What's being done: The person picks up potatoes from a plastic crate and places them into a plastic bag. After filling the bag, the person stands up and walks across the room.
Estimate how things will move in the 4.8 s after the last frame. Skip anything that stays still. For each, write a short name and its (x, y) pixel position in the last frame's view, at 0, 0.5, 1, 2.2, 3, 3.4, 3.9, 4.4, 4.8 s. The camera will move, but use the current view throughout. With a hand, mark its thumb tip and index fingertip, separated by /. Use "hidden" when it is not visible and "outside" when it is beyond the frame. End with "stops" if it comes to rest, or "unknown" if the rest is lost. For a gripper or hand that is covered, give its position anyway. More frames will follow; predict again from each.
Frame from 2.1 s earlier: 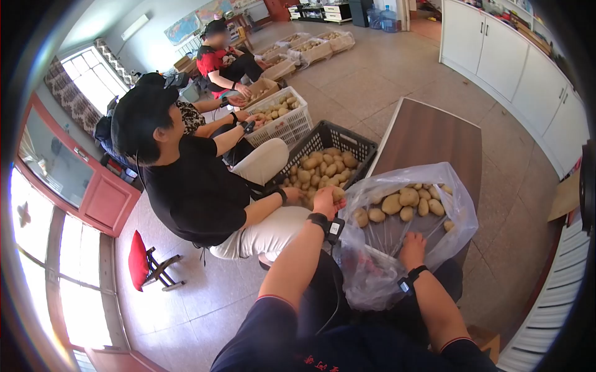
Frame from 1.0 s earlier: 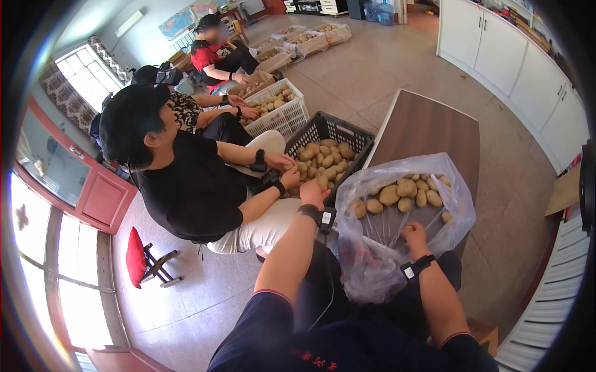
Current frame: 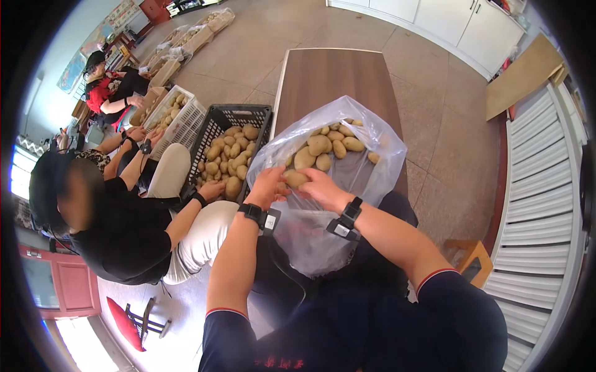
oblong tan potato: (295, 179) (269, 167) (240, 174) hidden hidden hidden hidden hidden hidden
left hand: (282, 165)/(284, 169) (264, 159)/(267, 159) (230, 170)/(232, 169) (226, 178)/(226, 173) (230, 174)/(231, 170) stops
right hand: (299, 185)/(293, 173) (340, 160)/(345, 155) (368, 142)/(374, 140) (364, 153)/(375, 144) (364, 175)/(372, 151) (367, 180)/(374, 155) (360, 167)/(370, 156) (336, 181)/(344, 160) (339, 182)/(345, 164)

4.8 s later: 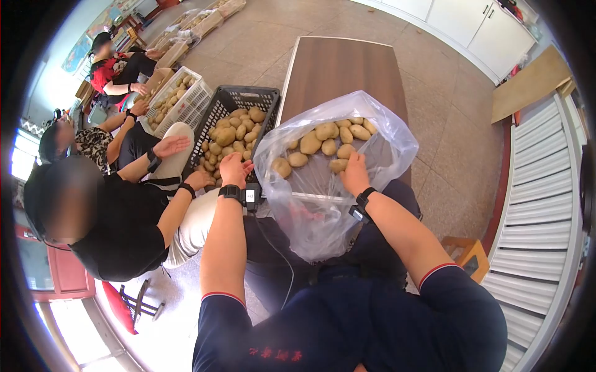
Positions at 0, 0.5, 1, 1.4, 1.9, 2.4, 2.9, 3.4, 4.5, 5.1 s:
oval tan potato: (338, 166) (336, 170) (305, 158) (280, 158) (244, 157) (230, 163) (227, 154) hidden hidden hidden
rounded tan potato: (346, 152) (346, 152) (346, 152) (346, 152) (343, 152) (342, 155) (335, 167) (331, 161) (311, 170) (249, 150)
left hand: (238, 151)/(239, 149) (241, 152)/(241, 152) (278, 152)/(277, 147) (279, 162)/(276, 145) (232, 151)/(235, 150) (222, 159)/(222, 156) (223, 153)/(226, 154) (249, 145)/(251, 146) (315, 164)/(311, 161) (249, 141)/(250, 144)
right hand: (344, 167)/(352, 150) (337, 177)/(343, 165) (305, 149)/(304, 162) (293, 153)/(292, 157) (341, 163)/(343, 148) (342, 166)/(342, 149) (341, 172)/(339, 159) (331, 162)/(333, 154) (312, 180)/(310, 161) (345, 183)/(346, 182)

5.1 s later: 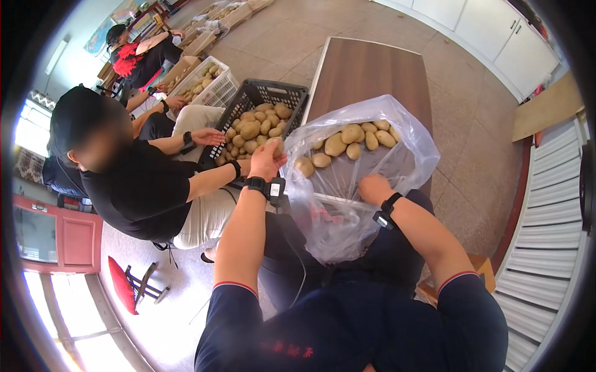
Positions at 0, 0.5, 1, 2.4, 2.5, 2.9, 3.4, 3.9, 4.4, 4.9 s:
rounded tan potato: (274, 146) (255, 153) hidden hidden hidden hidden hidden hidden hidden hidden
large round potato: (352, 134) (350, 134) (351, 134) (333, 159) (325, 158) (306, 156) (259, 154) (257, 157) hidden hidden
small oval potato: (353, 151) (353, 151) (353, 151) (353, 151) (353, 151) (353, 151) (357, 159) (359, 158) (360, 171) (335, 163)
left hand: (275, 137)/(275, 140) (253, 146)/(256, 147) (253, 154)/(254, 152) (302, 148)/(304, 151) (306, 148)/(308, 151) (306, 164)/(308, 154) (255, 145)/(263, 149) (249, 154)/(253, 156) (262, 146)/(265, 147) (303, 147)/(305, 150)
right hand: (366, 188)/(367, 187) (352, 147)/(349, 134) (352, 148)/(348, 131) (326, 165)/(329, 161) (319, 163)/(319, 159) (314, 157)/(317, 155) (355, 166)/(358, 154) (365, 163)/(361, 154) (363, 174)/(361, 163) (333, 163)/(332, 165)

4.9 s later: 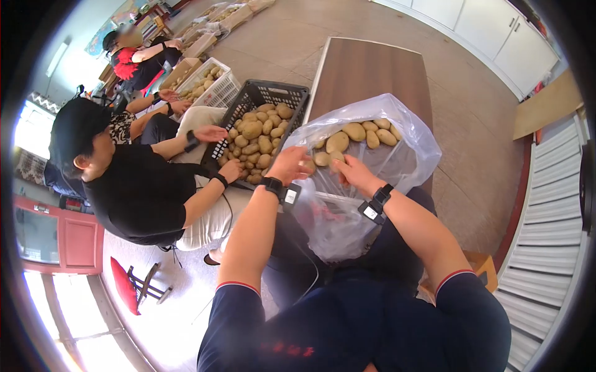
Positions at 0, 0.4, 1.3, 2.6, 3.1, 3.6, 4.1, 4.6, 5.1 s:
small oval potato: (336, 160) (311, 159) (258, 148) hidden hidden hidden hidden hidden hidden
plump oval potato: (354, 131) (354, 131) (367, 138) (343, 167) (313, 166) (279, 145) (257, 153) hidden hidden
slender oval potato: (372, 139) (372, 139) (372, 139) (372, 139) (372, 139) (359, 150) hidden hidden hidden
left hand: (305, 145)/(307, 148) (311, 150)/(314, 150) (256, 145)/(260, 144) (277, 140)/(280, 142) (313, 151)/(316, 156) (274, 136)/(280, 135) (251, 149)/(253, 144) (246, 155)/(242, 151) (255, 143)/(257, 142)
right hand: (334, 161)/(333, 164) (326, 157)/(325, 162) (367, 145)/(373, 133) (342, 174)/(348, 164) (316, 162)/(319, 171) (360, 164)/(360, 148) (368, 165)/(367, 150) (366, 171)/(364, 158) (366, 172)/(363, 159)

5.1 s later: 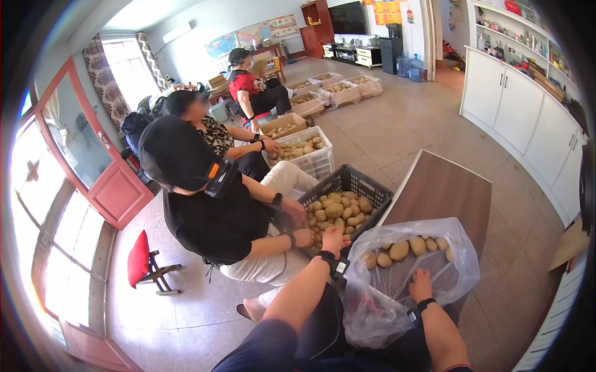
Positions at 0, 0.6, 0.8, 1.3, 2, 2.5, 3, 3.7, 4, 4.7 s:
slender oval potato: hidden (390, 260) (386, 261) (378, 248) (335, 233) hidden hidden hidden hidden hidden
oblong golden potato: hidden hidden hidden hidden hidden hidden hidden (438, 245) (436, 251) (429, 260)
left hand: (340, 225)/(341, 224) (382, 242)/(382, 245) (389, 248)/(388, 252) (375, 237)/(378, 240) (337, 234)/(335, 232) (371, 238)/(372, 240) (379, 245)/(379, 248) (384, 244)/(383, 248) stops
right hand: (414, 281)/(417, 269) (398, 259)/(395, 255) (395, 257)/(388, 262) (402, 270)/(398, 274) (414, 270)/(412, 273) (445, 257)/(450, 256) (445, 241)/(446, 245) (438, 247)/(442, 244) (435, 255)/(443, 246) (428, 265)/(438, 253)

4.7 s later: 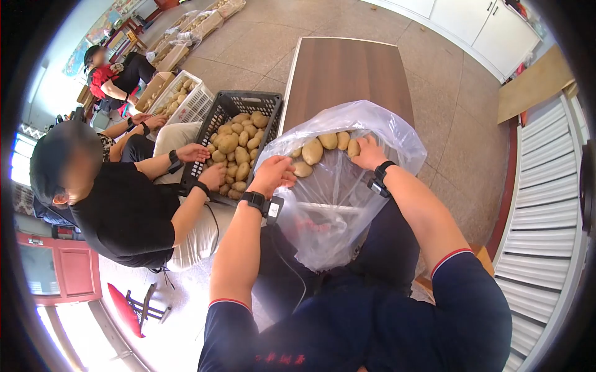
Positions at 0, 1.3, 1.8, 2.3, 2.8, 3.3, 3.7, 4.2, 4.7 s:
oblong golden potato: (353, 148) (348, 179) (322, 188) (301, 184) (257, 164) (238, 169) (230, 168) (227, 163) (227, 163)
oval yellow potato: hidden (341, 162) (341, 162) (341, 162) (341, 162) (341, 162) (341, 162) (338, 165) (341, 179)
left hand: (288, 157)/(290, 159) (281, 163)/(285, 165) (293, 165)/(297, 168) (300, 166)/(302, 170) (242, 154)/(253, 155) (238, 167)/(239, 167) (223, 167)/(229, 164) (229, 164)/(233, 164) (228, 165)/(234, 164)
right hand: (355, 155)/(360, 137) (345, 183)/(354, 169) (321, 193)/(323, 189) (309, 184)/(305, 185) (328, 191)/(327, 182) (334, 194)/(332, 188) (337, 181)/(336, 173) (339, 171)/(338, 153) (342, 187)/(336, 176)

